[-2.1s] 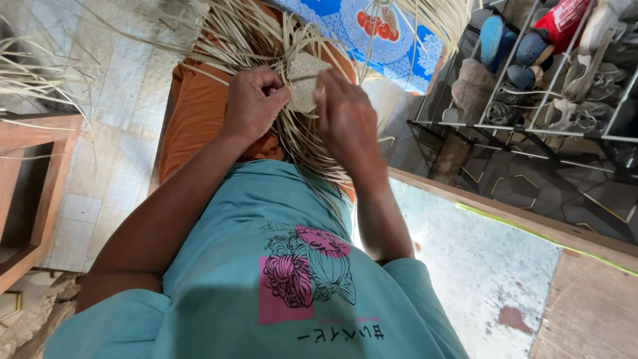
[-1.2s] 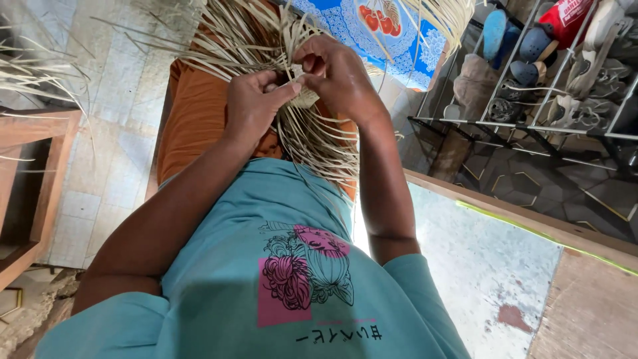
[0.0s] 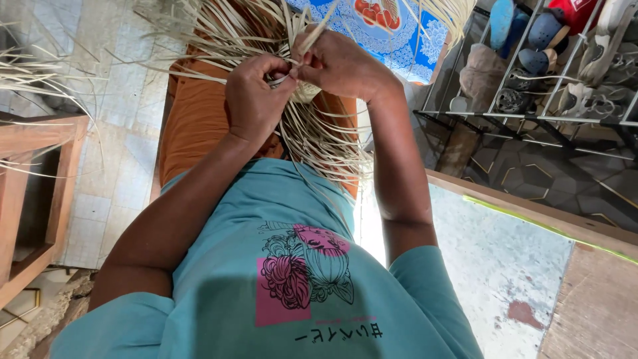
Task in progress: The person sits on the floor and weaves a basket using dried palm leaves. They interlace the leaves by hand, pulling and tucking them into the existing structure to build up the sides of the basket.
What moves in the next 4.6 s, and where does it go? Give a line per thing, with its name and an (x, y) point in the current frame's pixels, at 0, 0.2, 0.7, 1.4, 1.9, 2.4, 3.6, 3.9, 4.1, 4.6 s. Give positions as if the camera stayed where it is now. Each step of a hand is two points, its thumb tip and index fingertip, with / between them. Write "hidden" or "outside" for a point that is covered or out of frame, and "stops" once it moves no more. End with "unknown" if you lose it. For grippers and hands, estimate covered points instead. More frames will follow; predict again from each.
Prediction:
partly woven palm leaf basket: (303, 84) (303, 79) (305, 74) (309, 71) (304, 66) (310, 73) (289, 78) (287, 83) (283, 77) (273, 85)
left hand: (296, 73)/(290, 70) (295, 72)/(292, 64) (295, 66)/(291, 69) (300, 66)/(276, 91) (291, 79)/(280, 65) (300, 78)/(294, 95) (266, 76)/(260, 85) (264, 90)/(264, 92) (261, 85)/(261, 81) (269, 93)/(265, 100)
right hand: (292, 68)/(306, 79) (289, 64)/(303, 69) (307, 58)/(308, 67) (195, 147)/(176, 145) (137, 192)/(105, 173) (124, 269)/(94, 251) (283, 98)/(300, 57) (285, 107)/(301, 63) (293, 92)/(296, 77) (260, 76)/(263, 76)

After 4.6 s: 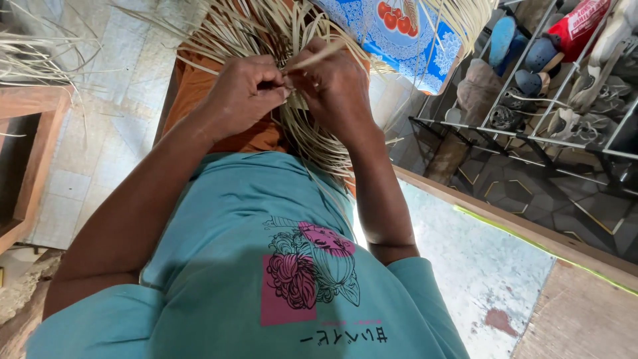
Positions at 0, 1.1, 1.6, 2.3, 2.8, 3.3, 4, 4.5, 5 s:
partly woven palm leaf basket: (295, 82) (316, 85) (309, 88) (308, 84) (306, 69) (312, 76) (311, 70) (306, 79) (312, 80)
left hand: (288, 89)/(283, 95) (297, 94)/(296, 101) (296, 92)/(295, 100) (299, 77)/(294, 85) (298, 71)/(295, 83) (296, 75)/(294, 86) (308, 77)/(295, 89) (311, 76)/(296, 73) (312, 75)/(302, 64)
right hand: (286, 71)/(289, 73) (321, 109)/(321, 110) (303, 74)/(302, 88) (302, 71)/(305, 71) (305, 77)/(306, 86) (471, 91)/(450, 96) (321, 81)/(319, 85) (320, 66)/(306, 61) (321, 71)/(312, 58)

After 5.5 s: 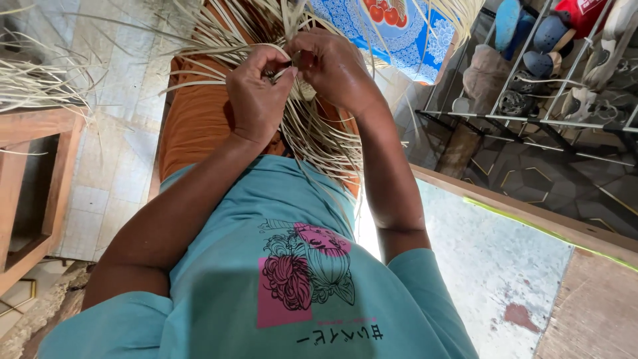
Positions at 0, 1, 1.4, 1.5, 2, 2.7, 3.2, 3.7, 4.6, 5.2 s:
partly woven palm leaf basket: (301, 82) (308, 69) (306, 69) (305, 69) (315, 54) (310, 70) (304, 70) (304, 66) (315, 73) (316, 80)
left hand: (296, 66)/(286, 63) (293, 58)/(293, 58) (295, 56)/(295, 49) (291, 51)/(293, 54) (276, 64)/(270, 85) (304, 67)/(296, 59) (297, 54)/(301, 53) (309, 52)/(293, 62) (306, 66)/(304, 71) (306, 74)/(288, 97)
right hand: (307, 72)/(294, 63) (344, 24)/(343, 38) (292, 33)/(300, 44) (292, 35)/(299, 51) (245, 67)/(259, 74) (315, 48)/(320, 51) (292, 65)/(301, 66) (297, 54)/(292, 67) (120, 160)/(154, 162) (118, 205)/(109, 179)

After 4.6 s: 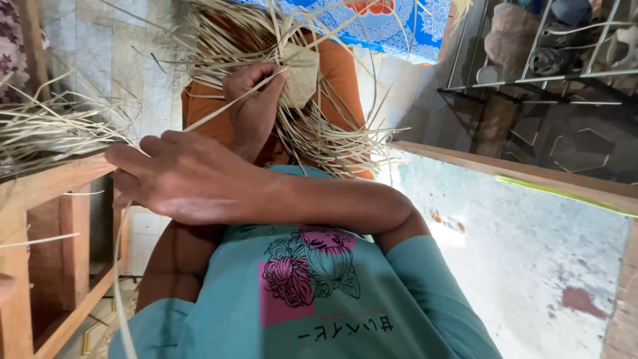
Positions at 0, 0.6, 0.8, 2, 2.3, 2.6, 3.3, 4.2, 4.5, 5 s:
partly woven palm leaf basket: (296, 76) (300, 82) (294, 74) (281, 78) (273, 81) (266, 89) (277, 86) (271, 94) (276, 86) (284, 80)
left hand: (285, 70)/(285, 75) (289, 78)/(276, 103) (277, 75)/(269, 94) (271, 71)/(269, 74) (260, 76)/(259, 81) (258, 91)/(260, 92) (256, 96)/(260, 98) (270, 95)/(268, 103) (267, 92)/(264, 107) (268, 85)/(270, 99)
right hand: (119, 188)/(149, 186) (127, 227)/(114, 205) (202, 148)/(178, 112) (285, 86)/(282, 73) (274, 75)/(259, 63) (248, 80)/(246, 76) (286, 106)/(294, 125) (242, 77)/(243, 76) (274, 78)/(298, 87) (264, 116)/(270, 117)

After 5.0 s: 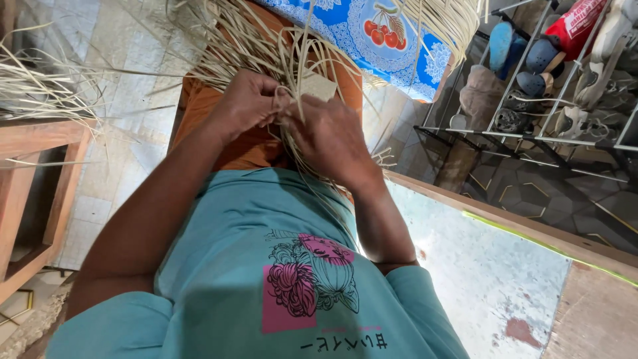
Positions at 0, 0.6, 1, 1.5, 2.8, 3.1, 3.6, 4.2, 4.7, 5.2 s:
partly woven palm leaf basket: (309, 92) (304, 100) (296, 102) (304, 92) (314, 87) (313, 78) (314, 79) (313, 78) (296, 91) (288, 86)
left hand: (290, 93)/(289, 107) (287, 95)/(286, 99) (287, 96)/(288, 98) (285, 95)/(287, 101) (108, 111)/(97, 92) (238, 70)/(243, 62) (275, 45)/(265, 54) (255, 44)/(263, 33) (260, 58)/(271, 43) (254, 78)/(249, 79)
right hand: (286, 122)/(291, 123) (322, 101)/(317, 96) (280, 95)/(285, 80) (296, 121)/(297, 119) (294, 112)/(327, 130) (314, 97)/(331, 130) (447, 85)/(503, 70) (351, 44)/(339, 30) (305, 46)/(295, 45) (296, 79)/(290, 64)

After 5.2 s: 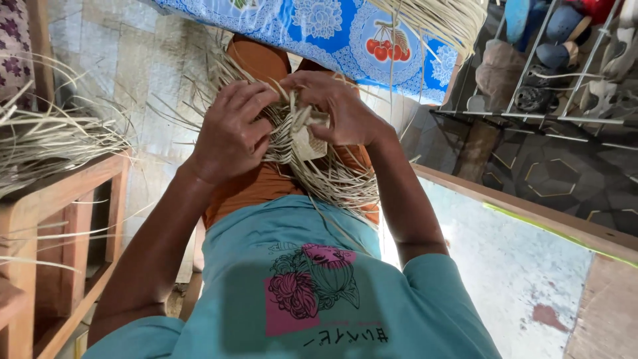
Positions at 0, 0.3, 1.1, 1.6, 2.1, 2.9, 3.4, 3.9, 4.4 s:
partly woven palm leaf basket: (302, 132) (303, 136) (287, 156) (312, 156) (330, 125) (338, 143) (331, 143) stops
left hand: (272, 127)/(267, 131) (271, 136)/(289, 89) (246, 122)/(268, 117) (281, 133)/(299, 131) (287, 93)/(293, 108) (323, 143)/(320, 144) (315, 144)/(312, 147) (318, 151)/(316, 150) (309, 151)/(309, 152)
right hand: (309, 125)/(302, 113) (306, 115)/(299, 100) (302, 178)/(289, 135) (461, 131)/(454, 117) (417, 155)/(408, 136) (328, 157)/(357, 124) (324, 159)/(352, 128) (328, 164)/(351, 134) (315, 174)/(322, 172)

